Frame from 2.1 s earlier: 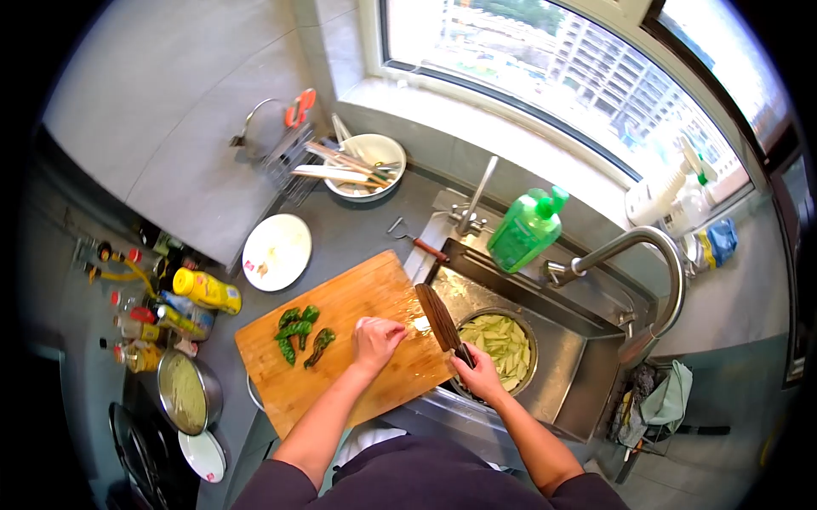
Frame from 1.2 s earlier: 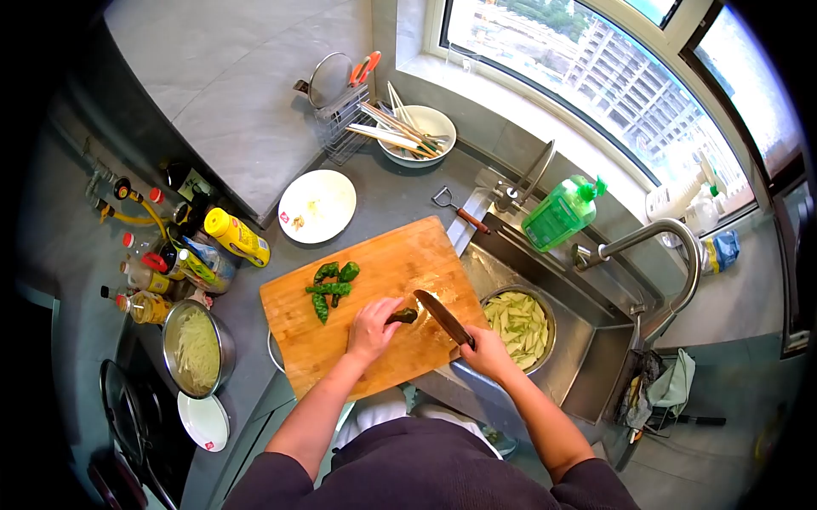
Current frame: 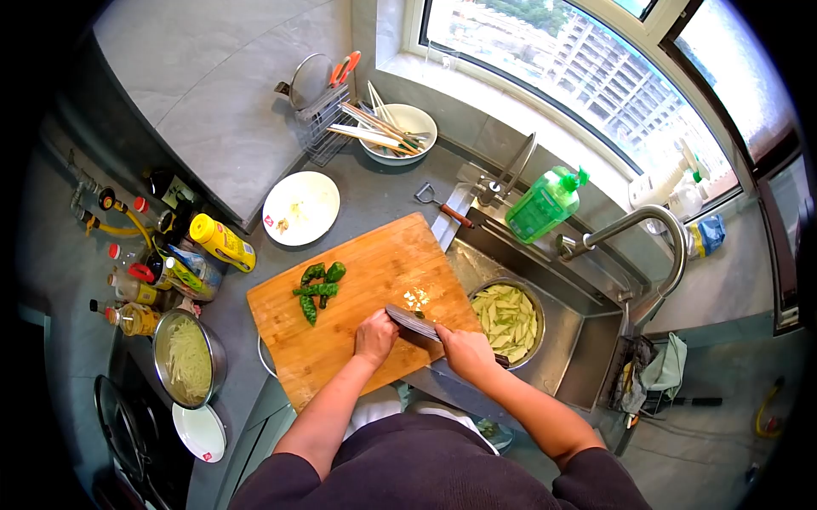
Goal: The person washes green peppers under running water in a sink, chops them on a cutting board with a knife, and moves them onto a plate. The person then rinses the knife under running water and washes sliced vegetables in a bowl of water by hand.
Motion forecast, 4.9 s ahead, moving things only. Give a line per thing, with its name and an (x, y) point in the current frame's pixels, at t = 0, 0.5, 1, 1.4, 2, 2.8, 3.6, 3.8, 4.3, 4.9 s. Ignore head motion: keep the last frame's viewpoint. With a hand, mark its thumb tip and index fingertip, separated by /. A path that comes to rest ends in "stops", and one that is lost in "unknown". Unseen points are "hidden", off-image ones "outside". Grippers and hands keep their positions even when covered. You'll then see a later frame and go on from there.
kitchen cleaver with dark handle: (414, 323) (409, 320) (420, 334) (421, 338) (419, 321) (414, 339) (410, 324) (412, 332) (398, 324) (413, 325)
right hand: (449, 342)/(443, 333) (442, 340)/(438, 332) (454, 352)/(447, 342) (454, 356)/(450, 351) (443, 343)/(436, 334) (447, 354)/(440, 345) (435, 345)/(429, 337) (441, 352)/(434, 345) (420, 343)/(419, 339) (438, 341)/(440, 340)

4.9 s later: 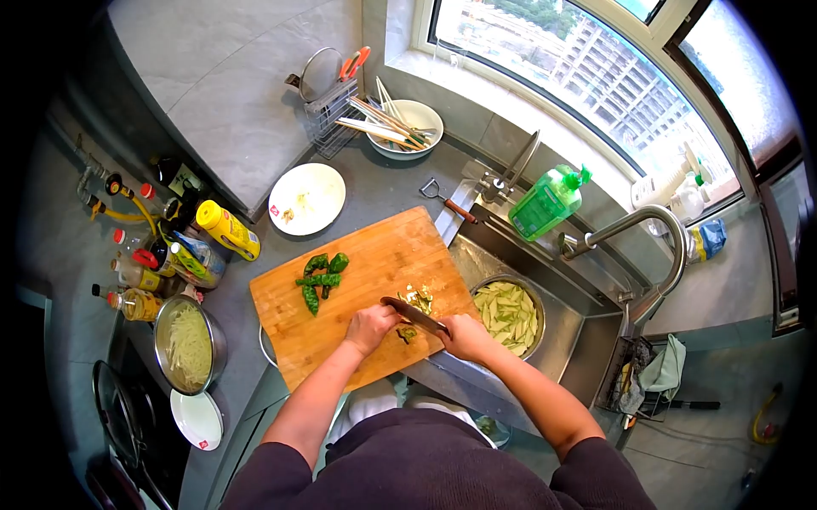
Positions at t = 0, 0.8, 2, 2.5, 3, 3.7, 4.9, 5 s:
kitchen cleaver with dark handle: (415, 316) (405, 328) (432, 310) (419, 313) (410, 321) (404, 338) (405, 320) (401, 334)
dark reddish-green pepper: (405, 328) (393, 316) (402, 306) (400, 314) (396, 319) hidden hidden hidden
long green pepper: (310, 298) (310, 298) (310, 298) (310, 298) (310, 298) (307, 293) (371, 317) (375, 316)
left hand: (394, 321)/(399, 318) (388, 325)/(390, 324) (392, 298)/(397, 296) (388, 310)/(394, 310) (390, 314)/(391, 314) (336, 310)/(332, 291) (376, 329)/(380, 325) (374, 329)/(378, 327)
right hand: (439, 333)/(441, 332) (434, 341)/(434, 337) (449, 333)/(448, 331) (439, 336)/(442, 336) (428, 340)/(432, 341) (437, 345)/(431, 340) (431, 341)/(425, 330) (426, 344)/(421, 335)

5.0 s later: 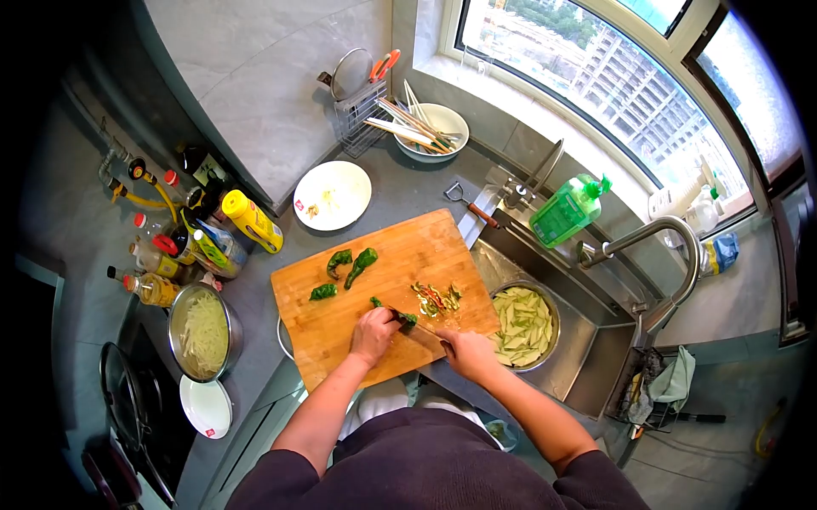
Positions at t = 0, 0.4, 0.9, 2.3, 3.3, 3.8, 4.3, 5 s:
kitchen cleaver with dark handle: (421, 331) (412, 328) (417, 323) (405, 322) (409, 317) (405, 332) (418, 322) (413, 320)
short green pepper: (323, 292) (323, 292) (323, 292) (323, 292) (323, 292) (323, 292) (323, 292) (389, 322)
left hand: (395, 326)/(398, 324) (390, 325)/(393, 325) (397, 330)/(404, 328) (391, 330)/(398, 328) (385, 325)/(389, 323) (385, 328)/(388, 326) (376, 312)/(378, 302) (379, 327)/(382, 319)
right hand: (446, 343)/(441, 333) (445, 348)/(444, 344) (447, 344)/(443, 337) (429, 340)/(427, 334) (431, 341)/(428, 335) (430, 348)/(429, 344) (442, 343)/(442, 342) (433, 341)/(435, 340)

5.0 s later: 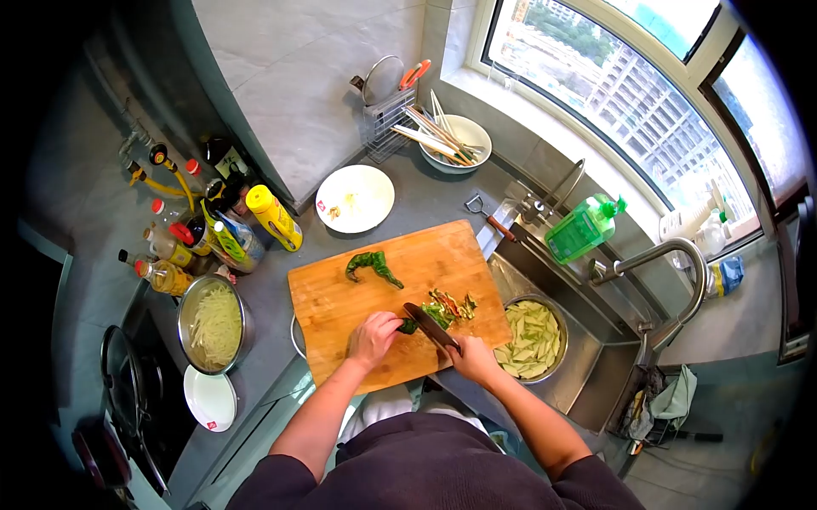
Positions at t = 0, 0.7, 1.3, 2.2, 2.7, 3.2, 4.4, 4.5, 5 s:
kitchen cleaver with dark handle: (430, 326) (414, 330) (424, 334) (422, 330) (407, 341) (420, 337) (421, 335) (422, 342) (411, 344)
short green pepper: (406, 326) (401, 333) (408, 332) (407, 343) (402, 342) (407, 342) stops
left hand: (396, 331)/(400, 323) (395, 334)/(396, 333) (401, 337)/(400, 335) (396, 343)/(402, 339) stops
right hand: (448, 348)/(450, 346) (446, 351)/(445, 347) (450, 352)/(450, 350) (446, 352)/(449, 352) (433, 360)/(429, 355) (444, 356)/(447, 356) (446, 354)/(447, 353) (448, 359)/(447, 357) (435, 361)/(434, 358)

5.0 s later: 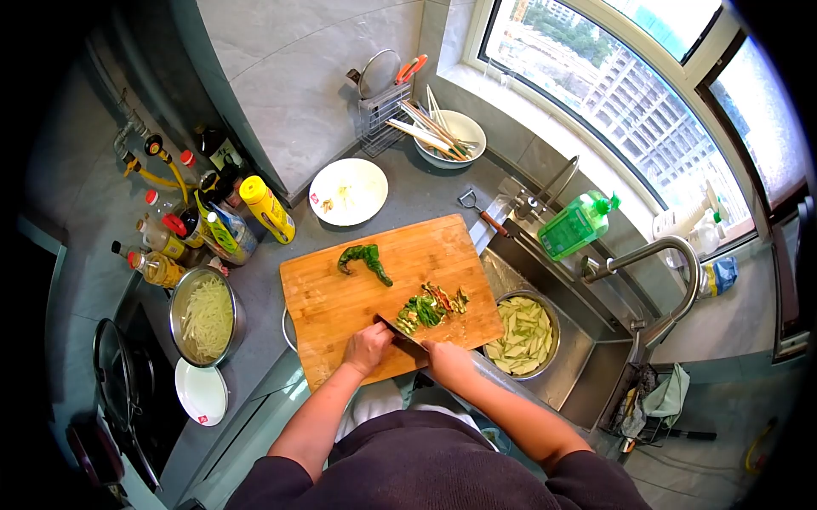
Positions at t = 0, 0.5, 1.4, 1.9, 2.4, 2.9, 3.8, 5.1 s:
kitchen cleaver with dark handle: (402, 338) (415, 329) (408, 340) (410, 335) (407, 346) (416, 334) (418, 340) (402, 330)
pale pepper core: hidden hidden hidden hidden hidden (395, 331) (385, 330) (342, 300)
left hand: (389, 337)/(392, 335) (393, 337)/(395, 333) (388, 338)/(397, 336) (387, 342)/(393, 340) (384, 342)/(391, 339) (375, 326)/(378, 323) (380, 326)/(382, 320) (339, 301)/(336, 294)
right hand: (426, 355)/(426, 352) (438, 350)/(439, 350) (431, 355)/(429, 350) (435, 353)/(440, 353) (433, 360)/(429, 353) (439, 353)/(444, 352) (441, 363)/(443, 362) (419, 353)/(424, 355)

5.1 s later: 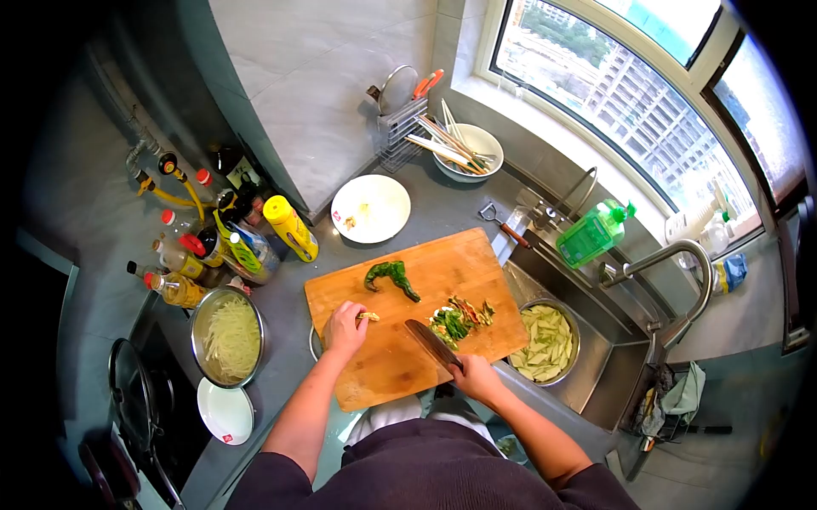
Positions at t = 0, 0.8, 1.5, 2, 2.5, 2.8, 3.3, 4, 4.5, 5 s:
kitchen cleaver with dark handle: (433, 344) (451, 333) (448, 361) (439, 353) (442, 360) (440, 359) (424, 345) (434, 358) (419, 344) (444, 343)
curved green pepper: (377, 270) (399, 316) (425, 351) (425, 349) (425, 353) (426, 354) hidden hidden hidden (431, 346)
left hand: (369, 318)/(365, 312) (396, 323)/(395, 307) (421, 351)/(421, 348) (422, 353)/(421, 350) (419, 351)/(418, 350) (418, 353)/(416, 353) (418, 355)/(418, 352) (413, 351)/(414, 346) (413, 351)/(410, 345) (420, 348)/(417, 343)
right hand: (451, 366)/(455, 368) (469, 354)/(468, 350) (474, 376)/(473, 373) (466, 372)/(465, 369) (472, 376)/(469, 372) (469, 379)/(468, 377) (452, 364)/(451, 361) (465, 377)/(466, 375) (451, 361)/(450, 355) (466, 363)/(464, 360)

